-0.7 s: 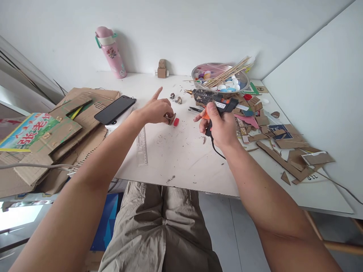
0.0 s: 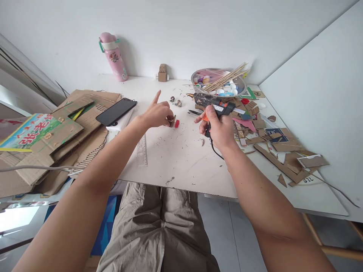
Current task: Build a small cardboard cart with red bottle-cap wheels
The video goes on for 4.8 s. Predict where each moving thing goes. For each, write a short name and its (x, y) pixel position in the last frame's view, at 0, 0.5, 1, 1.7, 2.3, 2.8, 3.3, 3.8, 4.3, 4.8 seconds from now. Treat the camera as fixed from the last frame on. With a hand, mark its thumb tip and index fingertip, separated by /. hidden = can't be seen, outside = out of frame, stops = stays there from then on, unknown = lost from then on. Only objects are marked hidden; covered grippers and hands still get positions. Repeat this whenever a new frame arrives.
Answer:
black hot glue gun: (212, 106) (210, 107) (207, 108) (209, 107) (207, 110) (248, 125) (257, 144) stops
left hand: (169, 122)/(168, 124) (169, 124)/(171, 124) (170, 122)/(172, 126) (168, 123)/(173, 123) (167, 123)/(171, 123) (158, 127)/(161, 114) (159, 125)/(165, 117) (161, 124)/(165, 119) (161, 123)/(164, 119) (159, 124)/(160, 110)
right hand: (204, 100)/(200, 119) (200, 102)/(199, 121) (200, 106)/(196, 124) (198, 104)/(196, 124) (192, 109)/(195, 124) (230, 131)/(239, 131) (235, 137)/(237, 132) (176, 127)/(174, 122) (175, 127)/(174, 123) (179, 129)/(176, 115)

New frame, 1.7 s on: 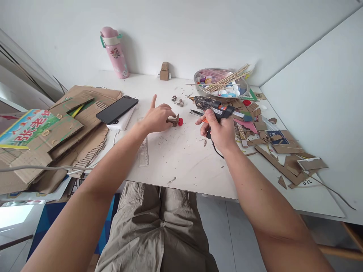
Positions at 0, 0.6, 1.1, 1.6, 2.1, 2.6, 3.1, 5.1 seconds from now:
black hot glue gun: (213, 108) (211, 111) (250, 127) (258, 146) stops
notched cardboard sheet with green marks: (62, 123) (62, 123) (62, 123) (62, 123) (62, 123) (62, 123) (62, 123) (159, 46)
left hand: (170, 123)/(175, 123) (168, 122)/(173, 122) (160, 126)/(162, 114) (160, 124)/(166, 117) (162, 123)/(166, 119) (162, 123)/(165, 118) (160, 123)/(162, 109) (200, 92)/(202, 91)
right hand: (202, 104)/(199, 124) (195, 109)/(197, 125) (231, 132)/(240, 133) (237, 138)/(239, 134) (177, 127)/(175, 122) (176, 127)/(175, 123) (180, 129)/(177, 114) (190, 104)/(191, 107)

